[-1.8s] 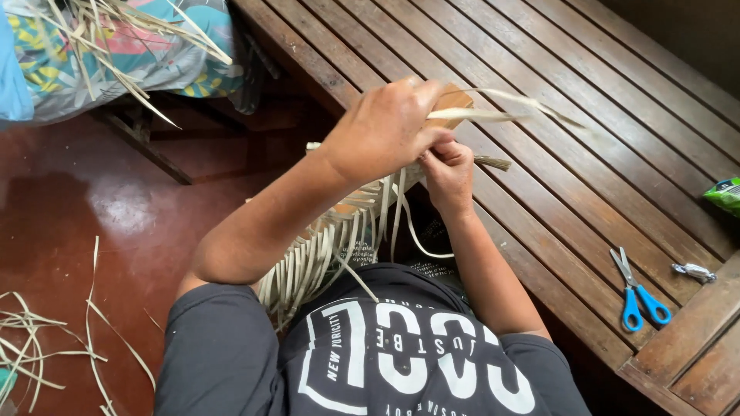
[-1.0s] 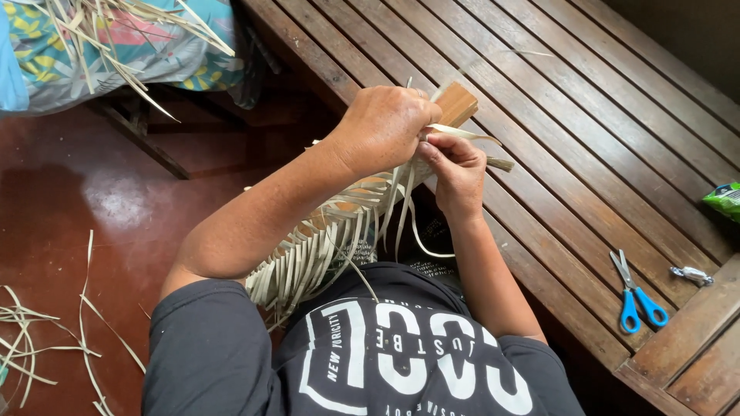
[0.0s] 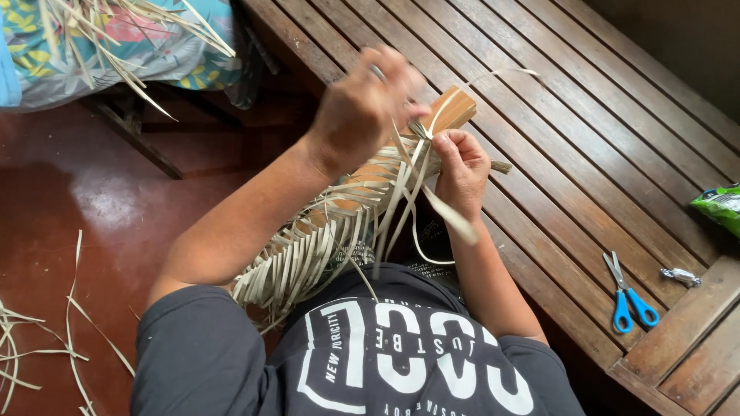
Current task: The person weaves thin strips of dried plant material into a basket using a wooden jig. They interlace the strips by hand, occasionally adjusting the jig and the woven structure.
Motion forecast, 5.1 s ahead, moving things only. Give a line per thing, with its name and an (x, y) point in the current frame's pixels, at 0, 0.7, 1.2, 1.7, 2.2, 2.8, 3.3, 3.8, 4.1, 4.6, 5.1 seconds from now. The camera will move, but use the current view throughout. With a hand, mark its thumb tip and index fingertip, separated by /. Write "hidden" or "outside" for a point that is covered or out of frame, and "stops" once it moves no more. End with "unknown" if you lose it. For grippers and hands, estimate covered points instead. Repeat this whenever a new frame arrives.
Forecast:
left hand: (432, 109)/(412, 83) (428, 137)/(427, 137) (431, 141)/(427, 143) (411, 130)/(408, 144) (422, 134)/(409, 145) (417, 132)/(409, 130) (420, 140)/(409, 141) (427, 144)/(425, 132) (425, 141)/(421, 126) (430, 142)/(427, 146) (429, 141)/(429, 139)
right hand: (440, 136)/(439, 144) (436, 134)/(434, 134) (442, 122)/(445, 126) (424, 131)/(435, 126) (418, 141)/(426, 138) (427, 118)/(432, 125) (414, 151)/(415, 151) (419, 146)/(424, 147) (418, 150)/(426, 150) stops

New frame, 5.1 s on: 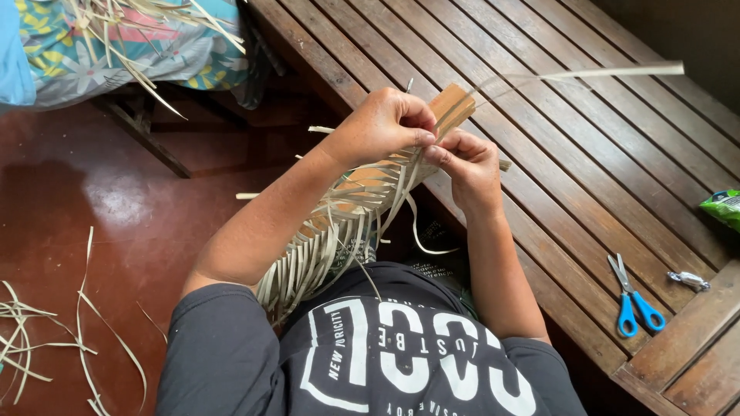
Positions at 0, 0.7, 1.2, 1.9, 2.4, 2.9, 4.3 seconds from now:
left hand: (432, 142)/(433, 139) (462, 130)/(457, 132) (480, 111)/(479, 117) (411, 120)/(425, 123) (434, 119)/(435, 126) (432, 131)/(413, 121) (431, 132)/(430, 134)
right hand: (421, 149)/(433, 151) (423, 151)/(425, 142) (429, 146)/(444, 161) (432, 146)/(433, 155) (441, 141)/(441, 153) (433, 137)/(426, 144) (446, 113)/(448, 114)

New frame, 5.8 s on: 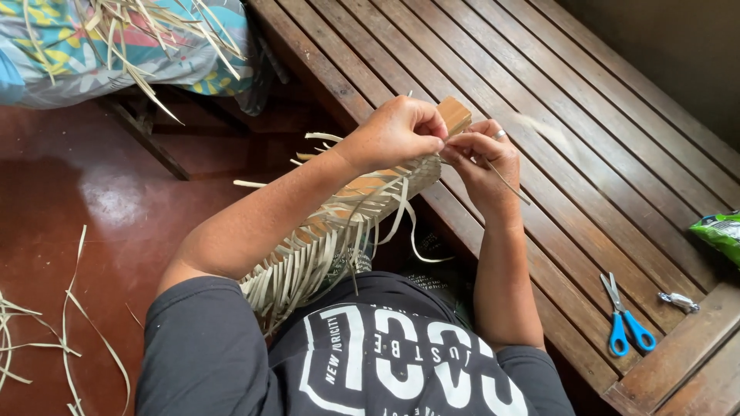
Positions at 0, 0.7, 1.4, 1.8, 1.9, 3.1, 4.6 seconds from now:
partly woven basket with loose strips: (347, 210) (351, 214) (352, 213) (355, 217) (354, 218) (337, 221) (348, 229)
wooden jig plank: (350, 194) (354, 201) (352, 197) (355, 201) (354, 202) (339, 211) (348, 217)
left hand: (440, 150)/(442, 146) (442, 142)/(440, 139) (446, 144)/(444, 152) (449, 144)/(444, 151) (450, 144)/(445, 151) (401, 128)/(418, 124) (454, 144)/(448, 147)
right hand: (439, 150)/(447, 145) (440, 144)/(448, 123) (464, 101)/(466, 105) (447, 148)/(454, 143) (447, 145)/(455, 144) (415, 158)/(407, 140) (465, 141)/(464, 145)

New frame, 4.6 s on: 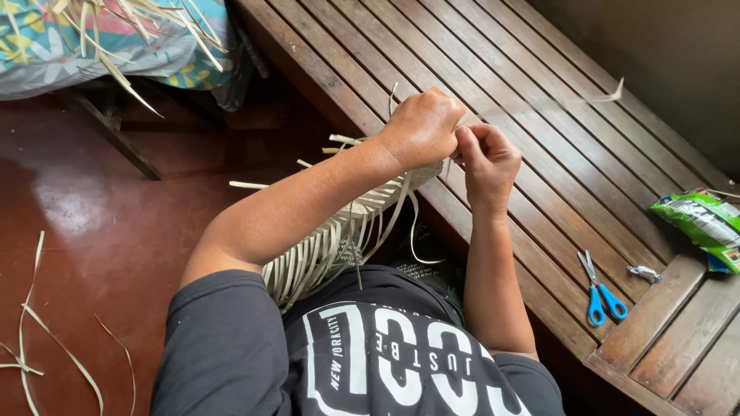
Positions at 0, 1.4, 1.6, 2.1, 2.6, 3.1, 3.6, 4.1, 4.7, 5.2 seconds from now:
wooden jig plank: (349, 205) (347, 197) (347, 197) (350, 195) (351, 190) (354, 189) (353, 189) (352, 189) (353, 196) (349, 191)
left hand: (452, 130)/(445, 133) (437, 150)/(445, 142) (437, 156)/(443, 144) (440, 157)/(441, 142) (443, 145)/(451, 142) (437, 134)/(443, 142) (444, 153)/(445, 144) (435, 150)/(441, 143) (440, 145)/(435, 147) (407, 143)/(417, 130)
right hand: (461, 128)/(459, 132) (436, 151)/(443, 150) (443, 147)/(458, 145) (443, 145)/(446, 140) (452, 132)/(458, 133) (462, 131)/(468, 132) (460, 127)/(466, 128) (457, 126)/(458, 126) (448, 127)/(454, 131) (421, 162)/(430, 143)

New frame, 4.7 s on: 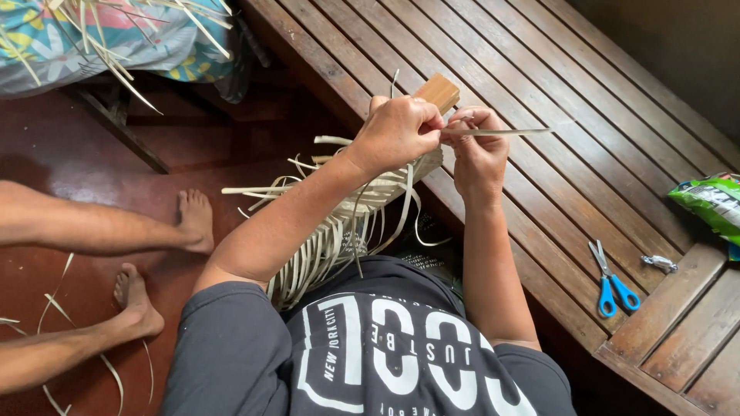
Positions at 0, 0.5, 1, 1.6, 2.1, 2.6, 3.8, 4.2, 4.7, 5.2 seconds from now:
partly woven basket with loose strips: (356, 208) (352, 202) (348, 199) (347, 199) (337, 202) (339, 202) (373, 168) (366, 176) (358, 180) (373, 179)
wooden jig plank: (354, 191) (350, 184) (342, 187) (338, 183) (324, 190) (336, 186) (374, 170) (348, 171) (348, 171) (376, 170)
left hand: (444, 136)/(439, 137) (410, 133)/(421, 120) (398, 104)/(408, 103) (370, 118)/(375, 108) (271, 225)/(274, 221) (214, 254)/(232, 258) (234, 241)/(233, 238) (287, 295)/(320, 299) (298, 285)/(315, 266) (223, 250)/(227, 247)
right hand: (453, 116)/(458, 121) (425, 153)/(434, 133) (439, 134)/(423, 127) (412, 139)/(407, 135) (439, 162)/(453, 145) (370, 233)/(360, 226) (338, 201)/(338, 202) (394, 65)/(392, 49) (404, 162)/(403, 159) (343, 247)/(324, 234)

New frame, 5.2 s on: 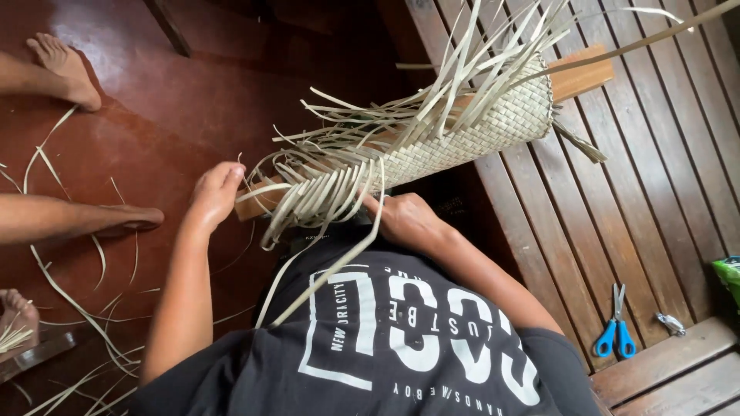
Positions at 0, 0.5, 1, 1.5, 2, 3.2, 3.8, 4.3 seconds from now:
partly woven basket with loose strips: (422, 144) (421, 149) (419, 148) (422, 149) (406, 156) (425, 157) (412, 162) (420, 157)
left hand: (240, 170)/(243, 167) (231, 168)/(236, 155) (237, 166)/(251, 179) (239, 193)/(241, 183) (353, 212)/(341, 113) (436, 137)/(436, 136) (433, 130)/(435, 80) (457, 133)/(446, 48)
right hand: (373, 212)/(358, 192) (514, 76)/(543, 2) (358, 235)/(330, 198) (444, 145)/(454, 76) (454, 99)/(462, 48) (459, 122)/(462, 128) (443, 122)/(446, 126) (514, 118)/(516, 123)

